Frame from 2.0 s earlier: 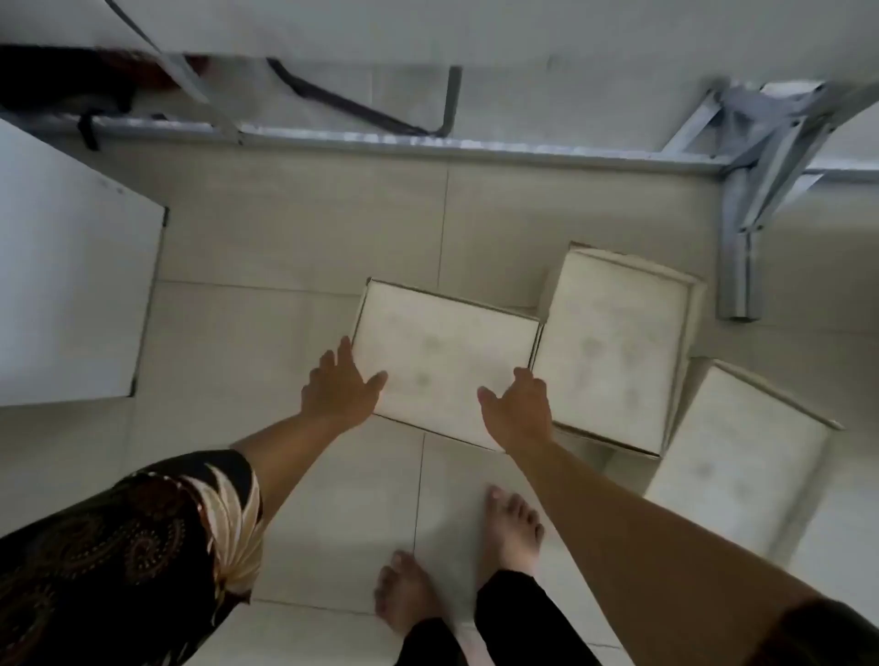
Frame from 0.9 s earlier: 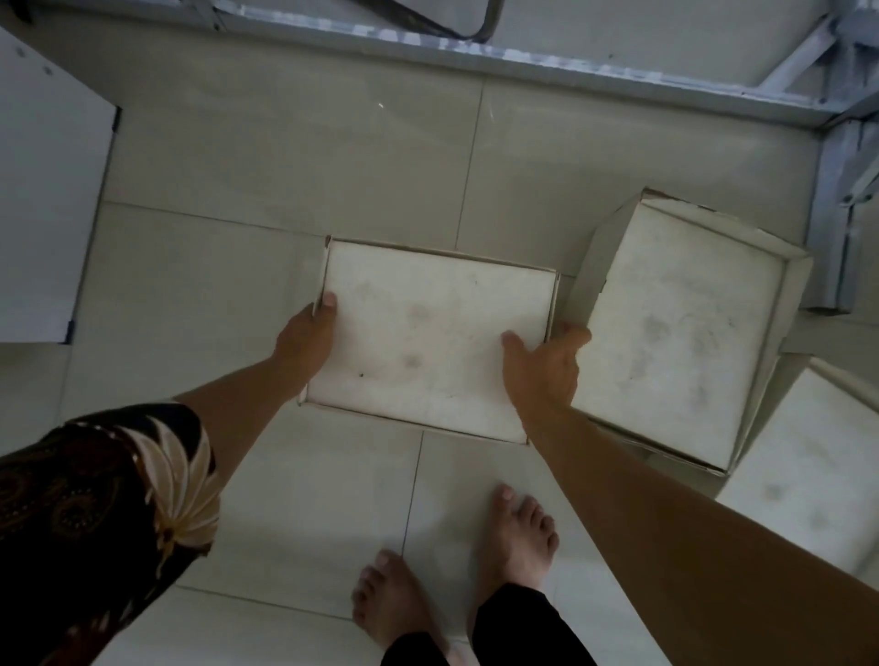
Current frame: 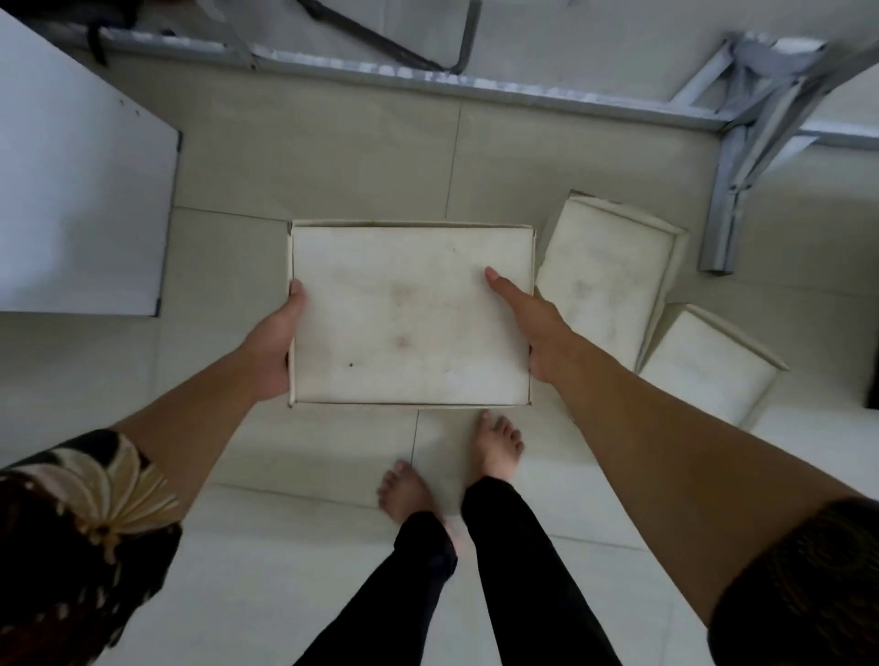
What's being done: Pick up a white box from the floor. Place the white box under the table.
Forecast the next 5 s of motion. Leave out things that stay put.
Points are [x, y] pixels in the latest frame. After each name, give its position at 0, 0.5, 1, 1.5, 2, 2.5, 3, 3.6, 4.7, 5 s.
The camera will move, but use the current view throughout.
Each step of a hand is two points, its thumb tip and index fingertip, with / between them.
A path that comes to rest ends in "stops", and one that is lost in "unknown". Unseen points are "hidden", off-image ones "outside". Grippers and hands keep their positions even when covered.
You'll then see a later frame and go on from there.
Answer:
white cardboard box: [431, 332] [454, 422] hidden hidden hidden hidden hidden outside outside outside

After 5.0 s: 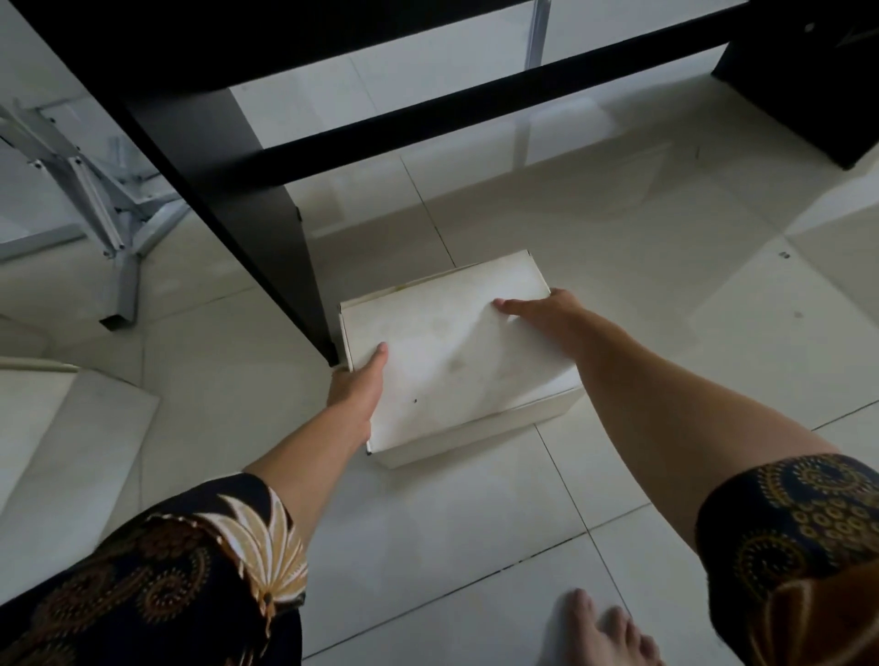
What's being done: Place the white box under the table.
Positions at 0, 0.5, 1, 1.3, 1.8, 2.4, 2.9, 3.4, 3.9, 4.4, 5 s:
white cardboard box: [456, 352] [448, 354] [455, 340] [460, 340] [457, 332] [436, 323] [386, 290] [367, 257] [362, 242] [356, 230] [357, 230]
left hand: [385, 341]/[356, 372] [377, 431]/[378, 473] [391, 388]/[397, 410] [376, 337]/[383, 364] [379, 307]/[343, 311] [493, 378]/[459, 318] [421, 382]/[416, 299] [388, 339]/[389, 267] [358, 331]/[376, 252] [355, 318]/[371, 243] [340, 328]/[355, 273]
right hand: [488, 300]/[525, 311] [430, 289]/[468, 240] [452, 296]/[488, 267] [484, 310]/[534, 290] [497, 339]/[550, 340] [472, 330]/[520, 335] [426, 299]/[473, 313] [409, 275]/[450, 279] [396, 264]/[440, 260] [390, 257]/[435, 251] [386, 288]/[436, 263]

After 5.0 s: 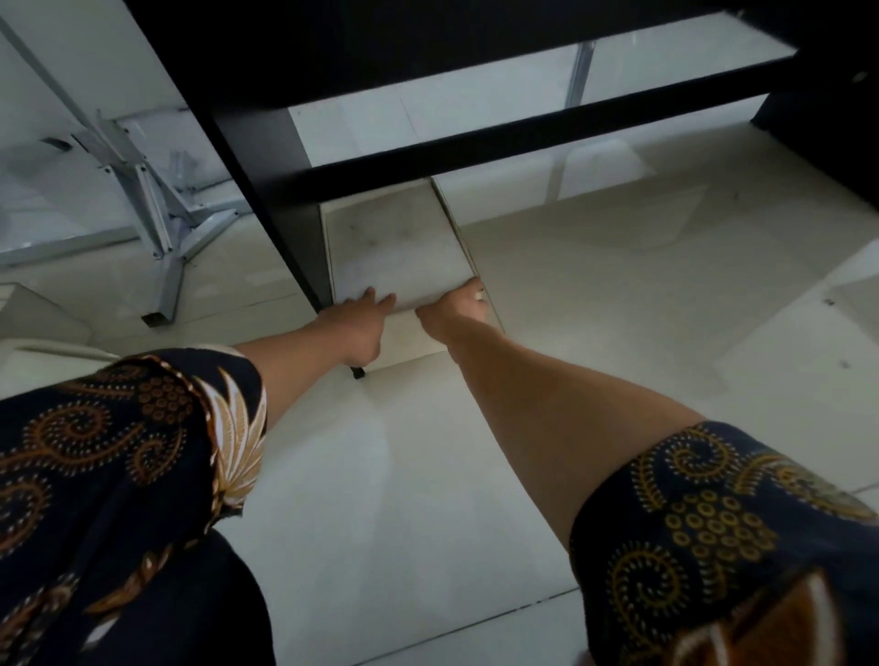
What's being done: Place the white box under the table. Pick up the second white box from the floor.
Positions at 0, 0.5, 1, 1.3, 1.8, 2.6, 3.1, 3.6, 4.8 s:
white cardboard box: [396, 247] [368, 218] stops
white cardboard box: [30, 313] [30, 313] [30, 313] [30, 313] [30, 313] [30, 313] [30, 313] [30, 313] outside
left hand: [372, 340]/[391, 287] [270, 379]/[262, 321] outside unknown
right hand: [420, 303]/[471, 283] [299, 366]/[337, 314] outside unknown

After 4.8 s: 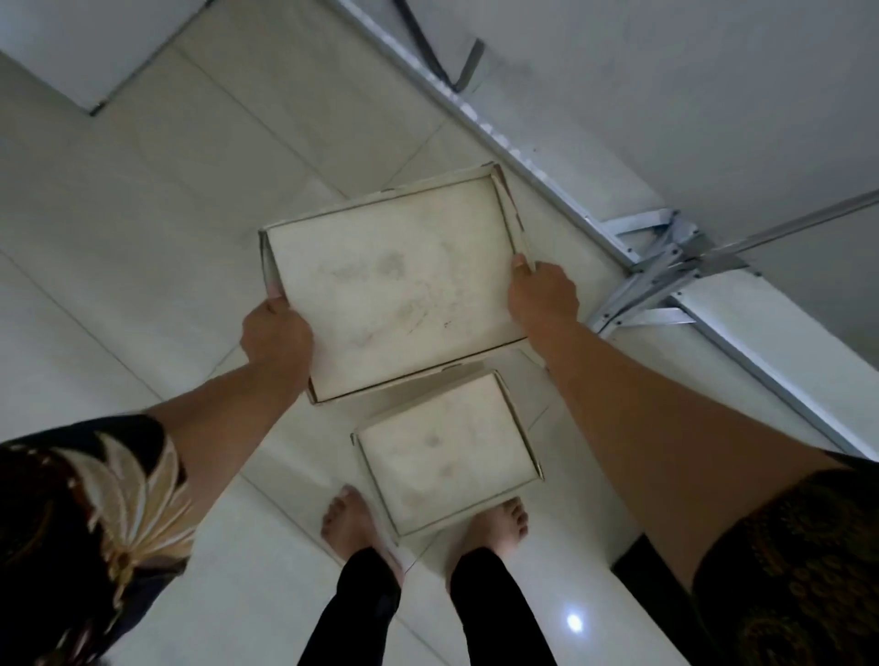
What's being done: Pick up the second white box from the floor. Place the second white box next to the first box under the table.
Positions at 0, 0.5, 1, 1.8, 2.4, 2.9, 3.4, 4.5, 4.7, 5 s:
white cardboard box: [401, 284] [359, 408] outside outside hidden outside outside outside outside outside
right hand: [522, 252]/[529, 270] [602, 466]/[582, 464] outside unknown

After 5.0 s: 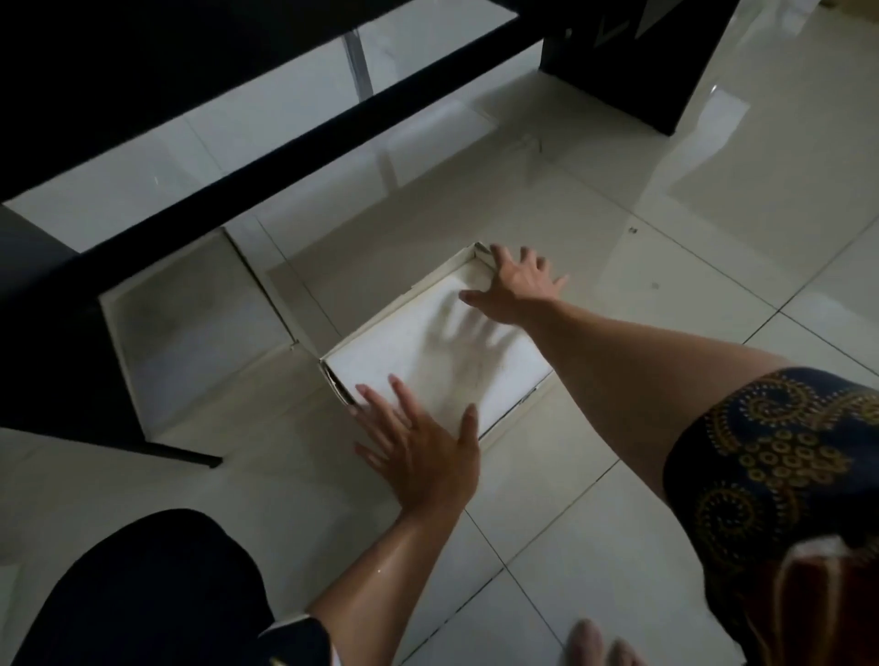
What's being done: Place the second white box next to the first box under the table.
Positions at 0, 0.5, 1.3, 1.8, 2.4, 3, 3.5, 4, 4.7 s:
white cardboard box: [442, 357] [439, 351] [449, 329] [444, 325] [393, 300] [332, 268] [320, 254] [319, 253] [274, 210]
left hand: [472, 402]/[383, 375] [496, 422]/[434, 375] [391, 347]/[417, 295] [532, 425]/[502, 349] [437, 393]/[445, 335] [350, 351]/[338, 300] [297, 347]/[292, 305] [306, 359]/[296, 303] outside/[88, 322]
right hand: [457, 289]/[493, 248] [435, 300]/[443, 252] [554, 302]/[552, 297] [556, 316]/[552, 298] [481, 314]/[490, 280] [382, 322]/[428, 250] [367, 303]/[413, 240] [366, 305]/[386, 266] [303, 512]/[514, 278]

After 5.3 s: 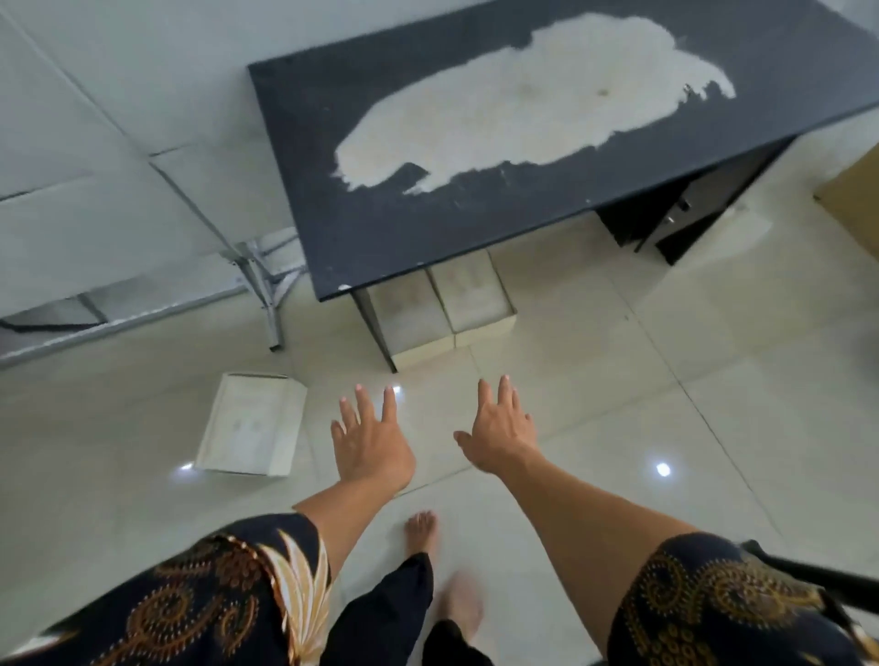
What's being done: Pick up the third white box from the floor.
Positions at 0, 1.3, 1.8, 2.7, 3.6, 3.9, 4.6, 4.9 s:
white cardboard box: [247, 423] [247, 423] [247, 423] [232, 434] [71, 484] [98, 490] [380, 468] [501, 439]
left hand: [395, 436]/[383, 380] [109, 442]/[69, 431] [193, 451]/[155, 472] [187, 485]/[211, 492] outside/[4, 559] outside/[16, 551] [270, 442]/[280, 464] [400, 395]/[401, 419]
right hand: [458, 427]/[488, 377] [174, 396]/[179, 362] [233, 386]/[240, 364] [239, 376]/[260, 386] [125, 389]/[155, 414] [167, 395]/[194, 425] [493, 422]/[503, 452] [628, 422]/[622, 460]

